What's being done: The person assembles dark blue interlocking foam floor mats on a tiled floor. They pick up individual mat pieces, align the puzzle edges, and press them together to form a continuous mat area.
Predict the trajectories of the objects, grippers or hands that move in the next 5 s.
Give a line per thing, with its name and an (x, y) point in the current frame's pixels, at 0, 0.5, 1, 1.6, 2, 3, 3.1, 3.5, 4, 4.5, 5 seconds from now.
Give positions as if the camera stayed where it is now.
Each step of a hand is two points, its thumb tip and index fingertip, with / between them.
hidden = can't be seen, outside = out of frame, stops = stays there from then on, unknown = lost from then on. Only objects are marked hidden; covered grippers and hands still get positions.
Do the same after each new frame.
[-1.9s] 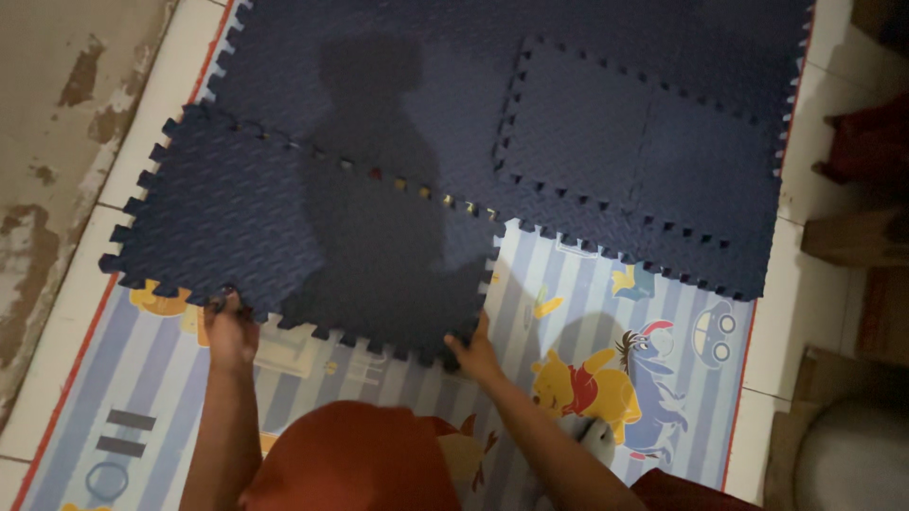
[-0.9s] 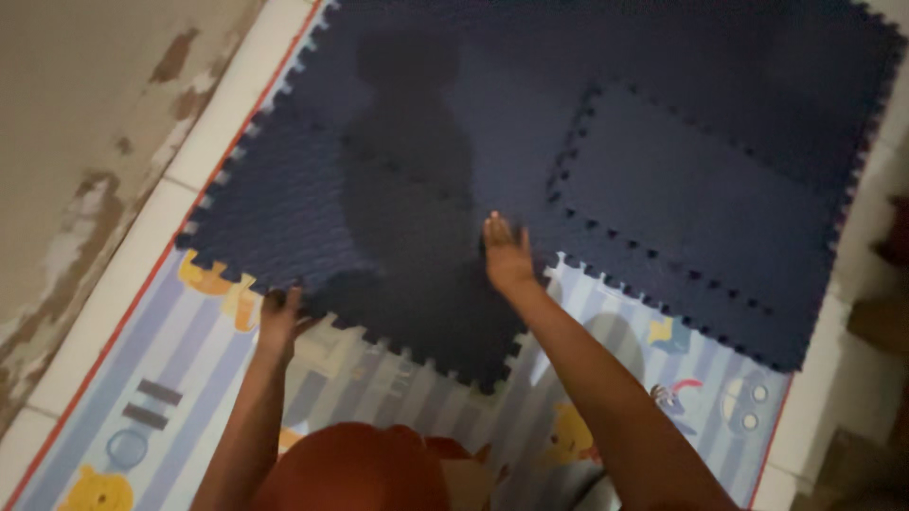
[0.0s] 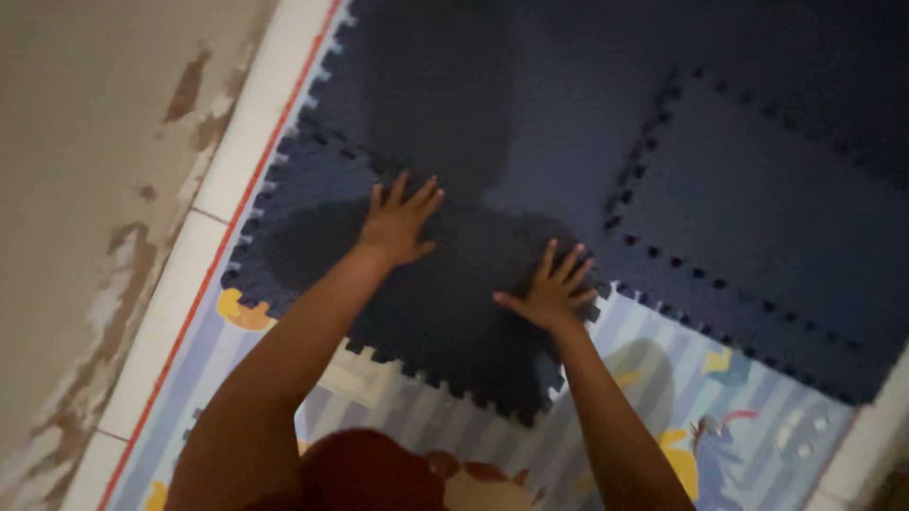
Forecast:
dark blue two-tile foam mat: (412, 277) (436, 245) stops
dark blue two-tile foam mat: (767, 206) (767, 206) (767, 206) (767, 206) (767, 206) (743, 394) (731, 408) (729, 413) (830, 474) (779, 404) (761, 435)
left hand: (433, 250)/(439, 195) (383, 191)/(357, 144) (432, 222)/(411, 160) (483, 253)/(486, 184) (523, 301)/(528, 218) (529, 275)/(533, 210) (540, 282)/(550, 229) (587, 325)/(586, 297) (647, 354)/(686, 328) (660, 334)/(639, 312) (614, 328)/(588, 301)
right hand: (494, 298)/(557, 243) (492, 297)/(555, 245) (489, 288)/(550, 237) (635, 278)/(669, 251) (776, 309)/(803, 315) (734, 482)/(761, 486) (717, 494)/(737, 500) (695, 491)/(716, 498) outside outside/(735, 478) (738, 496)/(725, 481)

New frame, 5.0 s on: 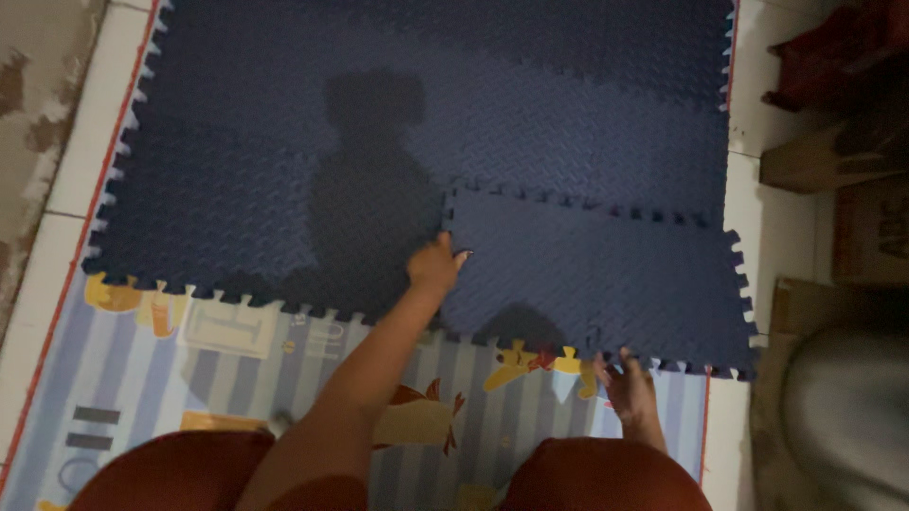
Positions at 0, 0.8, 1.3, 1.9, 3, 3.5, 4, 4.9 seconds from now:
dark blue two-tile foam mat: (594, 277) (579, 262) (581, 254) stops
left hand: (467, 253)/(441, 242) (459, 245)/(401, 193) (460, 247)/(401, 199) (462, 244)/(408, 208) (443, 207)/(404, 186) (492, 185)/(452, 154) (562, 193)/(561, 166) (563, 227)/(568, 209)
right hand: (624, 350)/(617, 348) (658, 313)/(665, 344) (663, 240)/(664, 214) (554, 226)/(550, 204) (459, 298)/(439, 262) (682, 306)/(676, 251) outside outside

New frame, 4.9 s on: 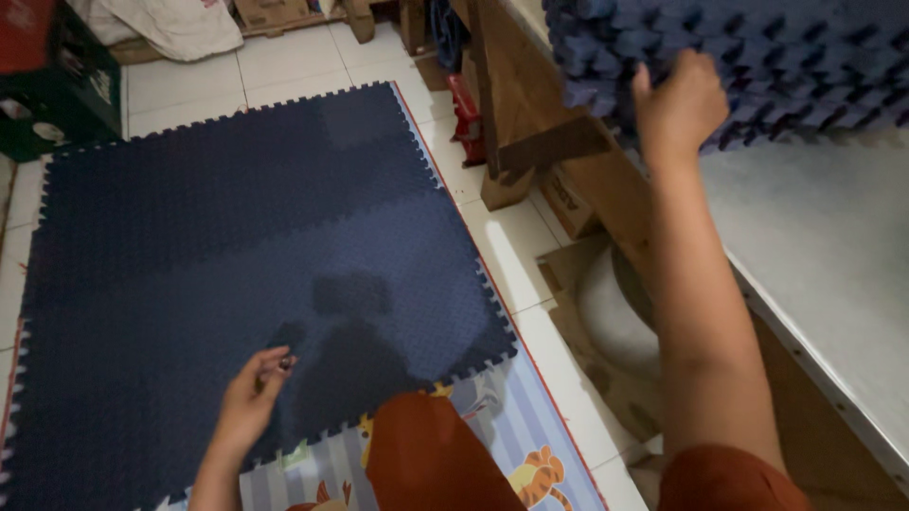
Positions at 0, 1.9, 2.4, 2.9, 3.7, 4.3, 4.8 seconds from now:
dark blue two-tile foam mat: hidden hidden hidden (344, 228) (368, 259) (332, 272) outside
left hand: (283, 366)/(288, 350) (238, 451)/(243, 428) (190, 481)/(196, 457) outside (251, 486)/(261, 472) outside/(87, 502) outside

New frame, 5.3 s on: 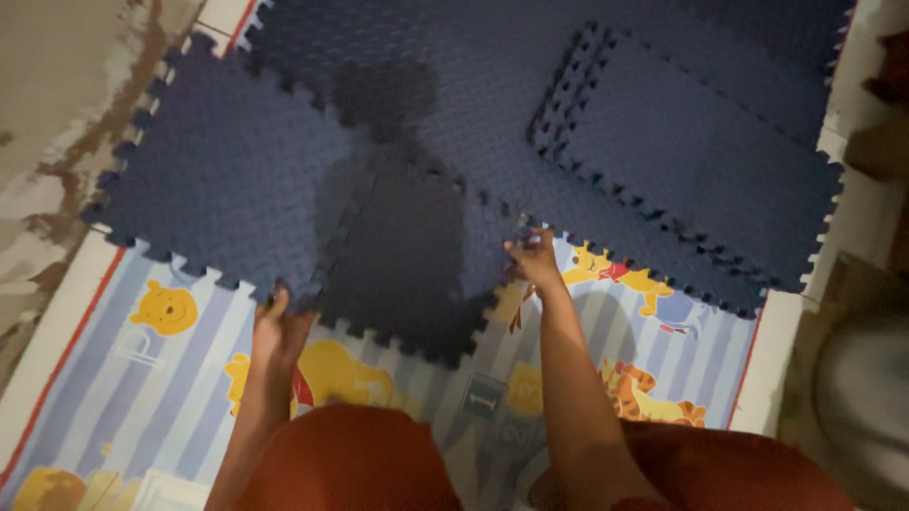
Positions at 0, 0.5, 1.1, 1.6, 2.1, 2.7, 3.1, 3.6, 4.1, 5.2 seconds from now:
dark blue two-tile foam mat: (313, 206) (312, 196) (323, 228) (343, 264) (334, 269) stops
dark blue two-tile foam mat: (693, 153) (693, 153) (693, 153) (693, 153) (693, 153) (693, 153) (693, 153) (684, 227) (670, 345) (638, 380)
left hand: (285, 288)/(276, 262) (289, 272)/(278, 253) (298, 286)/(300, 289) (291, 316)/(277, 315) (339, 237)/(324, 183) (318, 222)/(278, 167) (406, 289)/(414, 227) (445, 317)/(476, 253) (447, 282)/(476, 224) (548, 288)/(541, 265)
right hand: (506, 249)/(529, 237) (499, 249)/(515, 216) (449, 226)/(440, 196) (411, 219)/(397, 189) (449, 231)/(437, 190) (442, 313)/(496, 260) (444, 314)/(492, 269) (657, 300)/(682, 303) (620, 424)/(627, 406) (725, 470)/(688, 462)

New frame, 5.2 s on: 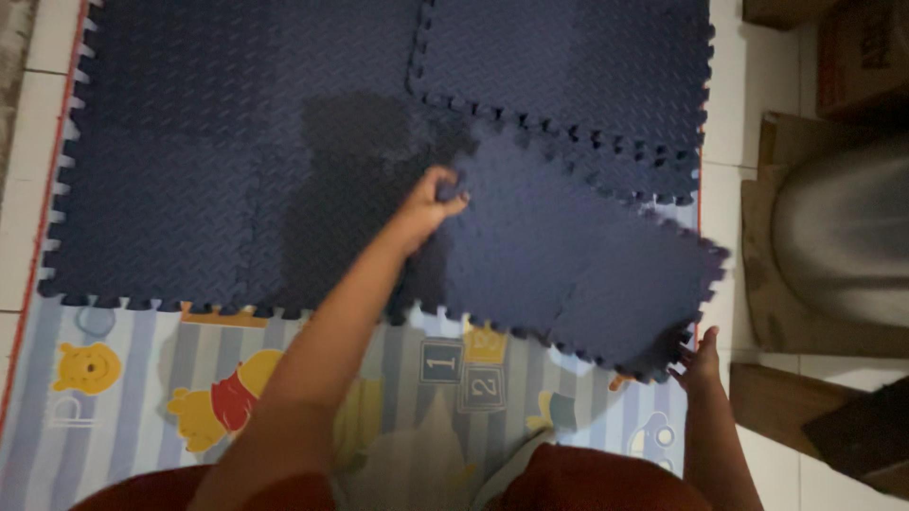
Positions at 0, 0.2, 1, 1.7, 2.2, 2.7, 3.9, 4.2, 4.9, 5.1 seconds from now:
dark blue two-tile foam mat: (568, 255) (642, 249) (558, 191) (550, 165) (544, 179) stops
dark blue two-tile foam mat: (565, 60) (565, 60) (565, 60) (565, 60) (565, 60) (565, 60) (565, 60) (565, 60) outside (509, 3)
left hand: (466, 203)/(455, 184) (457, 209)/(481, 177) (427, 193)/(404, 177) (421, 165)/(384, 150) (408, 159)/(341, 127) (412, 160)/(343, 131) (397, 140)/(356, 131) (402, 150)/(361, 132) (478, 210)/(417, 163) (475, 215)/(416, 165)
right hand: (723, 322)/(692, 329) (797, 344)/(728, 327) (703, 241)/(704, 245) (693, 217)/(704, 224) (678, 186)/(699, 164) (616, 167)/(609, 136) (428, 225)/(413, 206) (446, 230)/(419, 210) (605, 99)/(639, 96) (595, 99)/(614, 97)

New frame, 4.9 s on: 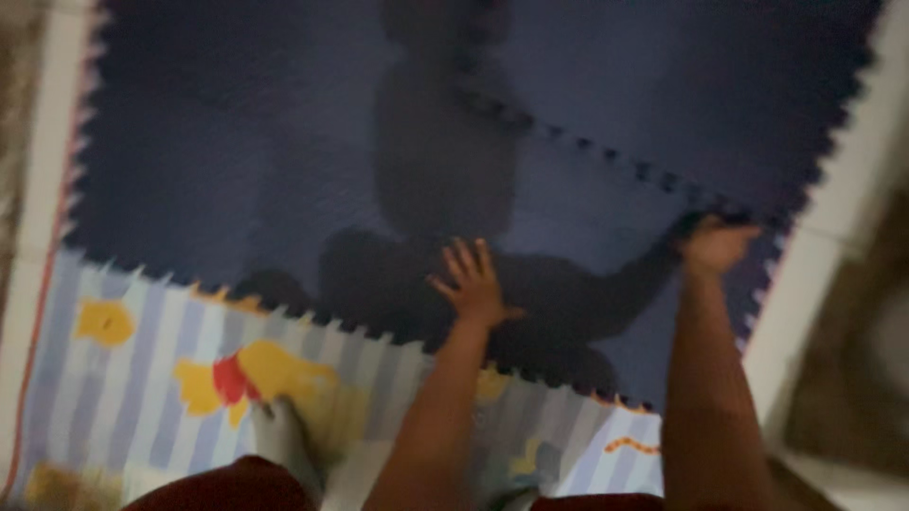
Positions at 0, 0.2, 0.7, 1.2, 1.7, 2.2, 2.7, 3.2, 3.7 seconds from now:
dark blue two-tile foam mat: (668, 85) (652, 98) (605, 247) (606, 303) (683, 356) (503, 510) (183, 473) (135, 414) (126, 408)
dark blue two-tile foam mat: hidden hidden (593, 299) (572, 432) stops
left hand: (525, 316)/(473, 238) (521, 319)/(471, 240) (508, 311)/(476, 254) (467, 420)/(464, 390) (411, 473)/(411, 444) outside/(354, 499) (124, 491)/(116, 478) (88, 441)/(52, 429) (79, 427)/(50, 418)
right hand: (710, 207)/(750, 219) (699, 218)/(722, 220) (650, 414)/(658, 415) (635, 394)/(730, 394) (782, 481)/(781, 441) (742, 491)/(773, 451) (418, 470)/(430, 427) (366, 425)/(390, 394) (383, 405)/(400, 387)

